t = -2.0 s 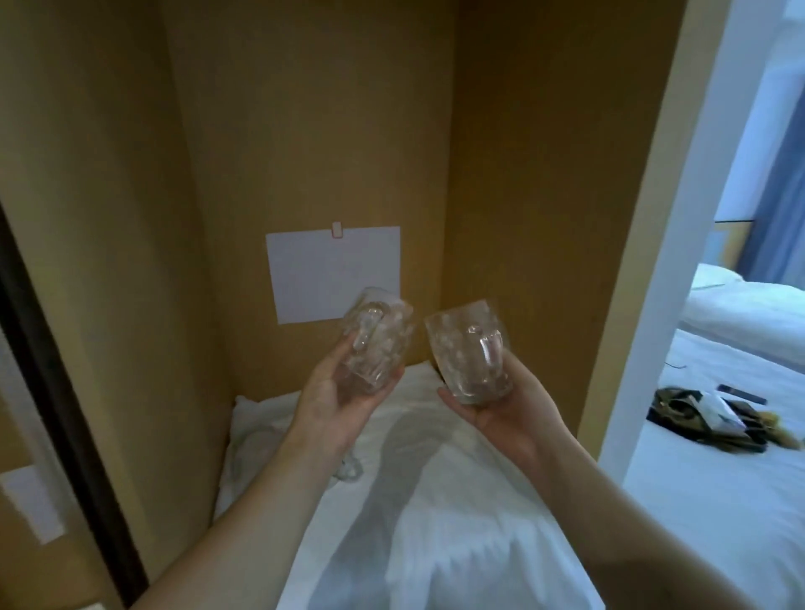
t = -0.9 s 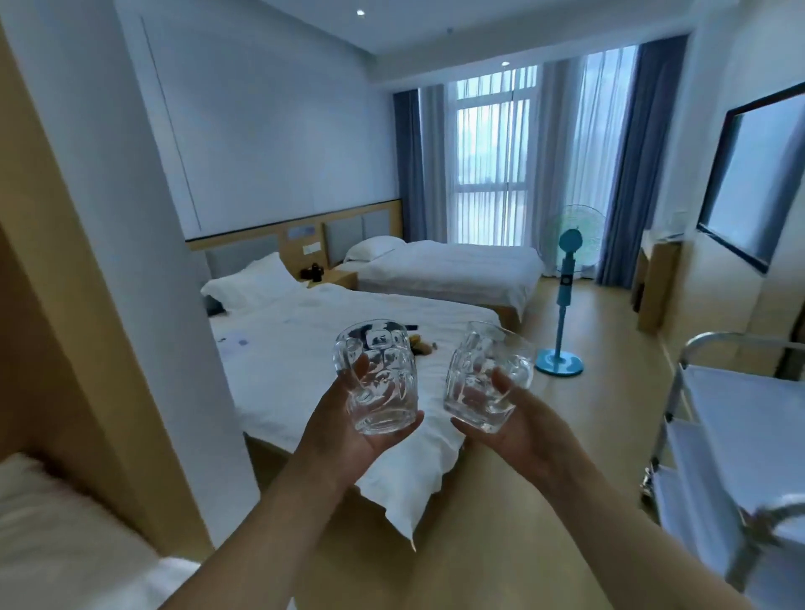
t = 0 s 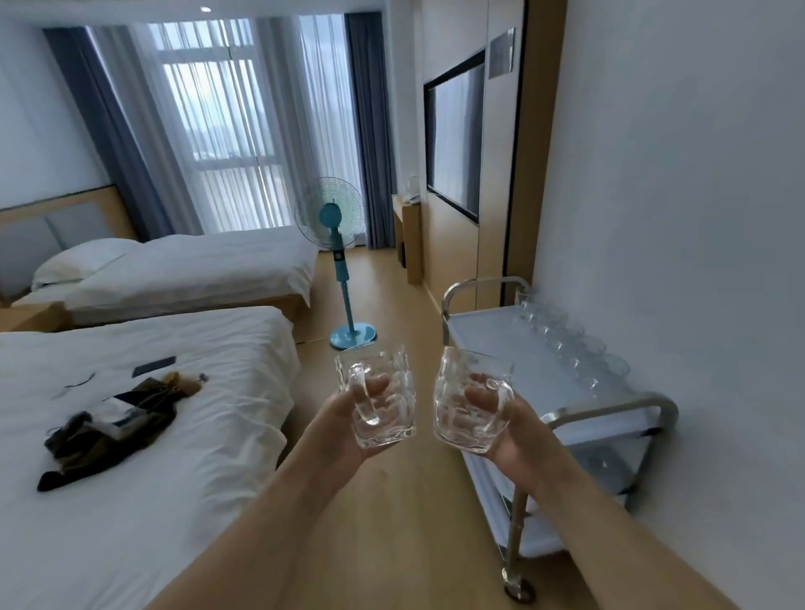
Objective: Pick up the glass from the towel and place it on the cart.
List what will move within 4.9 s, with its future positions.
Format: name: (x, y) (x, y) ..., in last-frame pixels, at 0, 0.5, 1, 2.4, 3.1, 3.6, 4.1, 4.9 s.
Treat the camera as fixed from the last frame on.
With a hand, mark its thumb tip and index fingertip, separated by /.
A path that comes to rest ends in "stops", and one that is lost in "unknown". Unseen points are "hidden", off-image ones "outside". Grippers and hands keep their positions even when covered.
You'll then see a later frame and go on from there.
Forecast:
clear glass mug: (377, 396) (385, 331) (404, 296) (439, 257) (475, 283) (493, 298) (495, 302) (502, 297)
clear glass mug: (473, 399) (454, 348) (457, 309) (458, 269) (493, 301) (509, 311) (509, 319) (519, 318)
left hand: (394, 387)/(404, 383) (392, 326)/(407, 330) (413, 293)/(419, 297) (441, 254)/(450, 262) (477, 281)/(482, 287) (492, 306)/(492, 298) (495, 310)/(496, 298) (495, 304)/(503, 298)
right hand: (461, 396)/(446, 379) (441, 345)/(454, 336) (446, 302)/(455, 302) (451, 257)/(469, 272) (489, 303)/(494, 296) (490, 313)/(519, 310) (490, 321)/(522, 320) (507, 325)/(530, 320)

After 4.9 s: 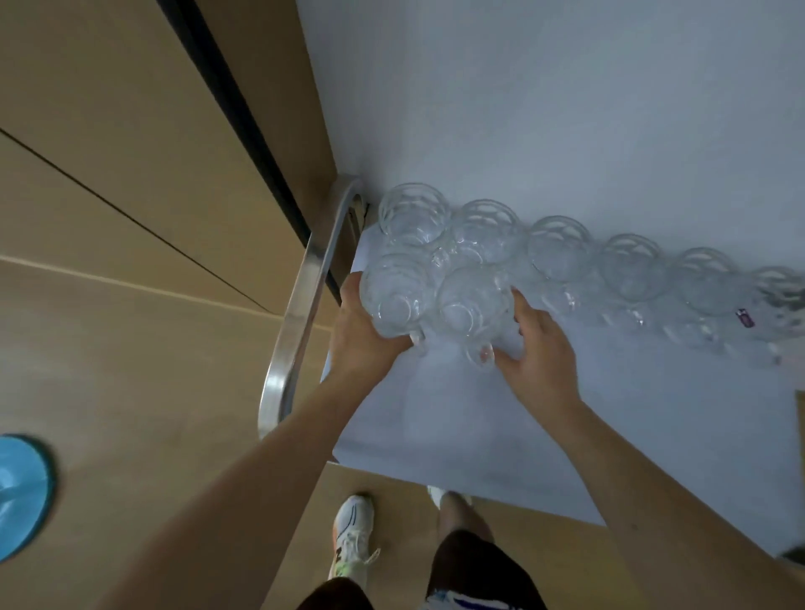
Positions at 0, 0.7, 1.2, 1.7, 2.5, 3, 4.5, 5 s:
left hand: (424, 338)/(395, 291) (554, 408)/(573, 292) unknown
right hand: (483, 349)/(512, 294) (605, 451)/(706, 366) unknown

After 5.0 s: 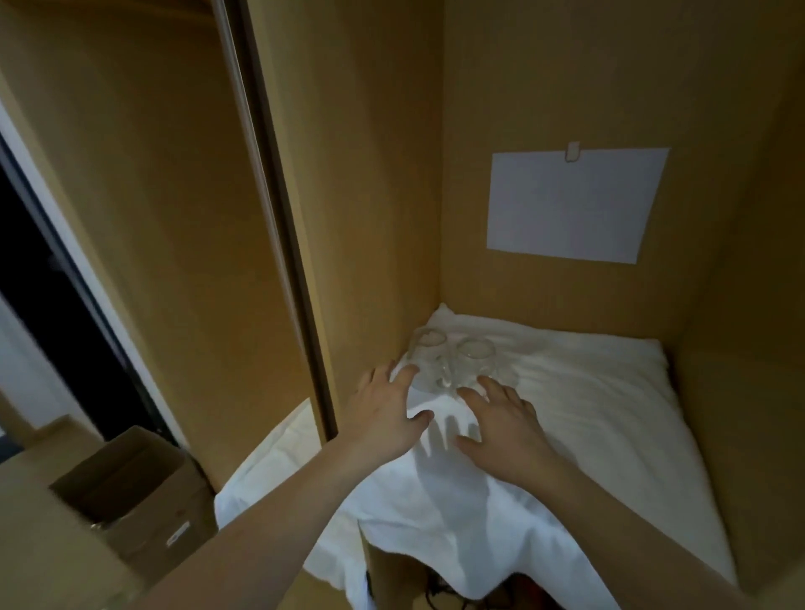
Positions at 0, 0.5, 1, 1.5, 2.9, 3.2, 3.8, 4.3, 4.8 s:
clear glass mug with red sticker: (430, 356) (430, 356) (430, 356) (432, 376) (445, 385) (452, 391) (511, 442) outside hidden
clear glass mug: (474, 365) (474, 365) (474, 365) (497, 379) (505, 390) (509, 397) (627, 538) outside hidden
left hand: (432, 406)/(417, 363) (443, 375)/(430, 342) (451, 348)/(438, 315) (442, 385)/(434, 345) (442, 395)/(427, 348) (444, 407)/(436, 355) (511, 473)/(504, 392) outside unknown
right hand: (454, 433)/(458, 384) (469, 386)/(477, 347) (459, 373)/(463, 330) (482, 381)/(507, 341) (496, 405)/(525, 369) (491, 416)/(527, 373) (549, 517)/(672, 526) unknown

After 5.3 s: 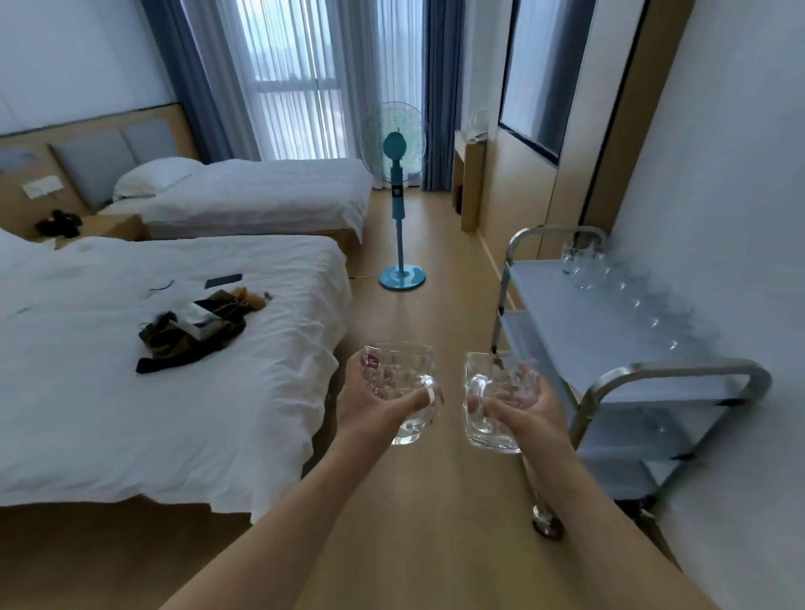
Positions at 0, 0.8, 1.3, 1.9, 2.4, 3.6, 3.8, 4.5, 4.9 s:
clear glass mug with red sticker: (400, 391) (468, 275) (515, 253) (530, 246) (551, 258) (597, 282) (601, 280) stops
clear glass mug: (499, 401) (526, 299) (563, 265) (562, 253) (572, 276) (608, 296) (612, 295) stops
left hand: (437, 398)/(391, 355) (488, 272)/(468, 252) (531, 250)/(513, 236) (538, 244)/(532, 237) (550, 261)/(556, 248) (584, 290)/(604, 269) (588, 288)/(608, 268) (592, 283)/(614, 261) (604, 249)/(627, 237)
right hand: (468, 405)/(509, 366) (509, 300)/(542, 285) (547, 260)/(574, 263) (550, 257)/(570, 256) (553, 280)/(592, 289) (587, 314)/(624, 302) (594, 314)/(631, 303) (604, 311)/(640, 301) (609, 280)/(641, 282)

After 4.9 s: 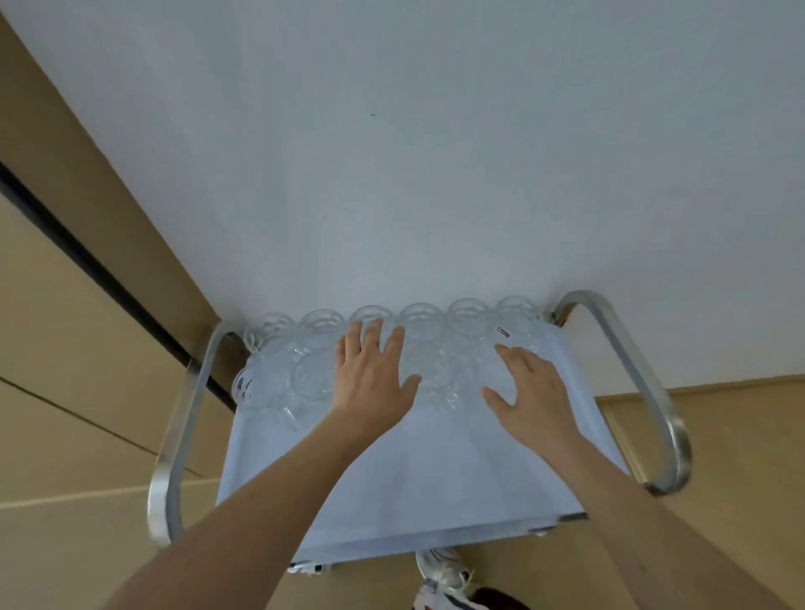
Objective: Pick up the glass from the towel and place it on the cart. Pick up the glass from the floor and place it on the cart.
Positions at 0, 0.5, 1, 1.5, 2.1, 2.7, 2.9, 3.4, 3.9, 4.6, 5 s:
left hand: (419, 368)/(397, 318) (674, 446)/(671, 355) outside outside outside outside outside outside outside outside outside
right hand: (483, 388)/(500, 346) (681, 464)/(750, 407) outside outside outside outside outside outside outside outside outside

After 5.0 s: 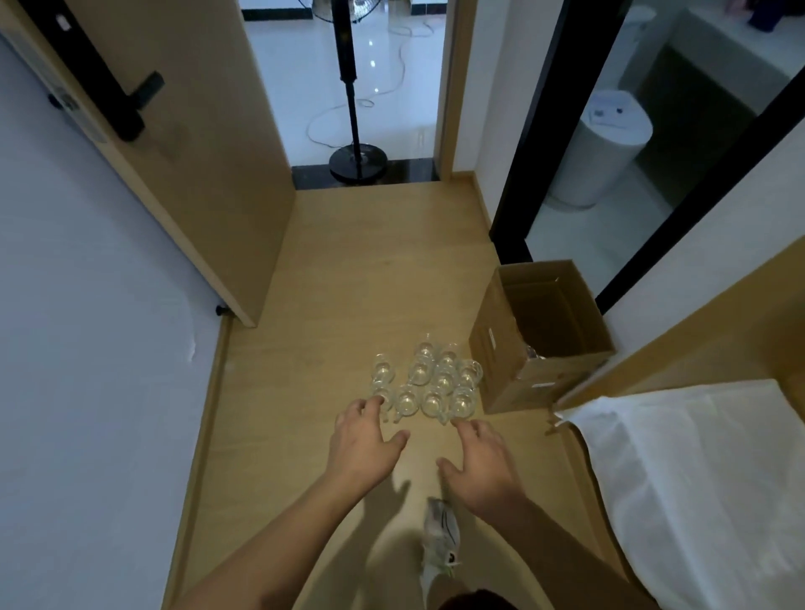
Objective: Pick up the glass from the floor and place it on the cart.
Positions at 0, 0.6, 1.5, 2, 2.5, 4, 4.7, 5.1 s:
clear glass mug: (381, 399) (381, 399) (381, 399) (381, 401) (371, 383) outside hidden hidden
clear glass mug: (406, 401) (406, 401) (406, 401) (408, 402) (414, 395) outside outside hidden
left hand: (407, 426)/(380, 397) (407, 374)/(384, 360) (390, 411)/(388, 412) (390, 416)/(392, 419) (371, 378)/(374, 387) outside unknown
right hand: (438, 455)/(454, 415) (434, 389)/(443, 369) (391, 412)/(392, 414) (393, 415)/(391, 417) (407, 393)/(406, 401) outside outside unknown

